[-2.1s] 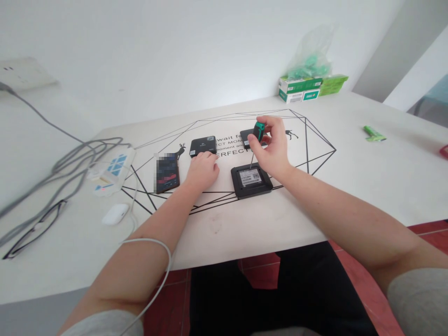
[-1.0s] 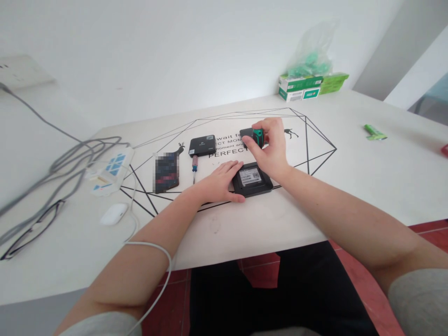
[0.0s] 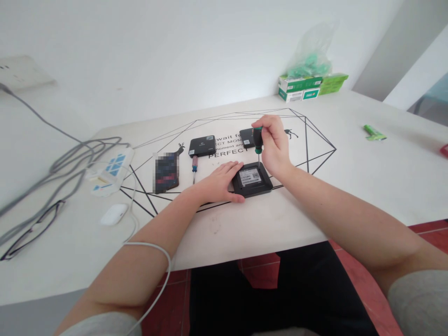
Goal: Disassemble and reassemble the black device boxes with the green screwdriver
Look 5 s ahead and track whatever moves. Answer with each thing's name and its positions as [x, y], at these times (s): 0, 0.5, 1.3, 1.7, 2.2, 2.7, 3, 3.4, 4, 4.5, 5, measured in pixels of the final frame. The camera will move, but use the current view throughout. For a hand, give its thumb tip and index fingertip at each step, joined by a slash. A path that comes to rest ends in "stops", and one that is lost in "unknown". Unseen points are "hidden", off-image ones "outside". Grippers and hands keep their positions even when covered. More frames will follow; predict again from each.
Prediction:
left hand: [246, 202]/[243, 163] [246, 202]/[242, 164] [246, 202]/[243, 164] [246, 202]/[244, 164] [246, 202]/[243, 164] [245, 201]/[244, 164] [246, 201]/[244, 164] [245, 202]/[244, 163] [245, 202]/[244, 164] [246, 202]/[243, 164] [238, 171]/[236, 174]
right hand: [265, 128]/[252, 129] [251, 135]/[256, 125] [246, 139]/[256, 125] [255, 135]/[252, 128] [262, 131]/[253, 129] [257, 134]/[252, 127] [266, 130]/[250, 129] [249, 139]/[255, 127] [259, 133]/[252, 123] [262, 130]/[259, 119] [258, 132]/[260, 118]

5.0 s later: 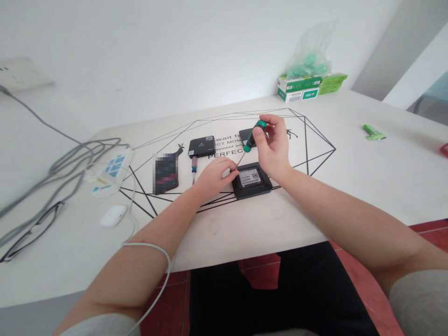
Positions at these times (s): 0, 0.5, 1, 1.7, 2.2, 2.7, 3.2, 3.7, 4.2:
green-handled screwdriver: [253, 139] [260, 136] [274, 140] [278, 151] stops
small red and blue screwdriver: [194, 166] hidden hidden [200, 156] [203, 152] [202, 151] [205, 148] [212, 149] [199, 154]
black box cover with label and metal plate: [251, 180] [251, 180] [251, 180] [251, 180] [248, 181] [241, 177] [238, 177] stops
left hand: [238, 171]/[235, 175] [216, 163]/[219, 163] [199, 162]/[195, 162] [202, 152]/[197, 142] [201, 146]/[192, 137] [202, 143]/[188, 134] [214, 152]/[193, 131] [219, 157]/[206, 136] [207, 154]/[189, 143]
right hand: [257, 132]/[258, 118] [263, 124]/[267, 116] [270, 132]/[271, 129] [270, 144]/[274, 135] [254, 202]/[230, 169] [242, 197]/[227, 166] [239, 196]/[225, 167] [236, 195]/[222, 166] [241, 194]/[225, 164]

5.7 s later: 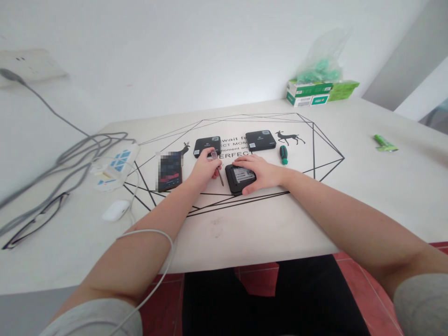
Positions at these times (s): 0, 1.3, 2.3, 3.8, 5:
small red and blue screwdriver: [216, 163] [201, 167] stops
black box cover with label and metal plate: [242, 177] [244, 174] [246, 170] [242, 162] [256, 211]
black box case shell: hidden [239, 184] [244, 185] [245, 183] [243, 173]
left hand: [221, 163]/[215, 150] [242, 197]/[242, 159] [243, 196]/[234, 148] [252, 189]/[242, 150] [229, 167]/[234, 159]
right hand: [242, 196]/[231, 165] [243, 191]/[243, 171] [243, 185]/[245, 163] [253, 152]/[246, 149] [261, 183]/[254, 179]

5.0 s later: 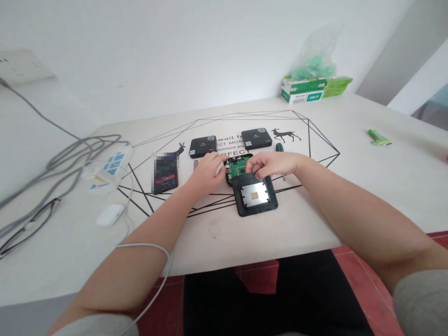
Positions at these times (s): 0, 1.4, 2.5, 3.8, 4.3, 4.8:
black box case shell: [240, 172] [238, 173] [248, 176] [249, 176] [244, 174] [235, 163]
green circuit board: [239, 168] [237, 171] [247, 175] [244, 163] [243, 162] [256, 151]
left hand: [226, 166]/[230, 158] [235, 188]/[229, 156] [242, 191]/[235, 155] [232, 168]/[230, 165] [235, 175]/[233, 161] [231, 173]/[224, 149]
right hand: [258, 181]/[250, 178] [238, 175]/[233, 172] [241, 176]/[239, 175] [248, 156]/[255, 158] [246, 157]/[253, 151] [261, 142]/[265, 137]

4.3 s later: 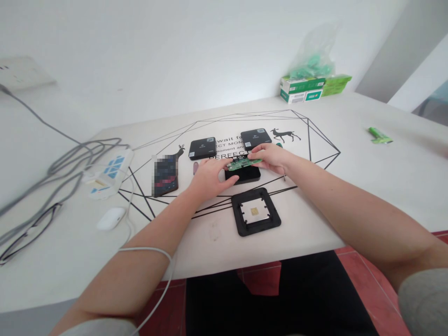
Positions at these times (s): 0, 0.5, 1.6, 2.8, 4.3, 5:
black box case shell: [244, 175] [235, 165] [233, 163] stops
green circuit board: [243, 163] [256, 151] [263, 159] [259, 160] [261, 157] [260, 163]
left hand: [235, 176]/[233, 162] [231, 174]/[223, 151] [230, 172]/[219, 151] [230, 172]/[220, 153] [230, 175]/[212, 152] [229, 172]/[217, 156]
right hand: [246, 158]/[252, 152] [261, 143]/[265, 137] [269, 144]/[271, 140] [253, 173]/[262, 157] [258, 168]/[264, 159] [256, 176]/[262, 161]

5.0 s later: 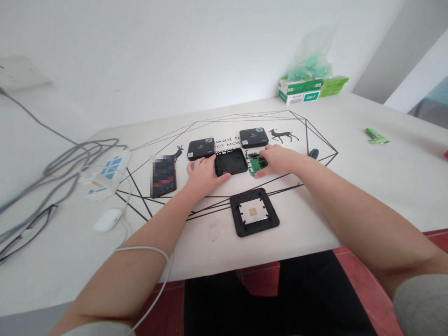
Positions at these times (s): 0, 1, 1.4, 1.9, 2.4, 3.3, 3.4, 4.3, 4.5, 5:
green-handled screwdriver: [313, 155] [313, 155] [313, 155] [313, 155] [293, 149] [244, 133] [218, 136] [212, 159] [213, 159] [217, 156]
black box cover with label and metal plate: [254, 212] [254, 212] [242, 203] [235, 191] [237, 190] [237, 190] [237, 189] [242, 193] stops
left hand: [228, 173]/[216, 157] [219, 163]/[214, 155] [217, 164]/[213, 155] [218, 162]/[224, 160] [225, 183]/[223, 179] [229, 202]/[224, 190] [230, 201]/[225, 190] [234, 203]/[234, 189] stops
right hand: [255, 176]/[261, 161] [251, 199]/[254, 187] [252, 219]/[228, 197] [240, 196]/[229, 194] unknown

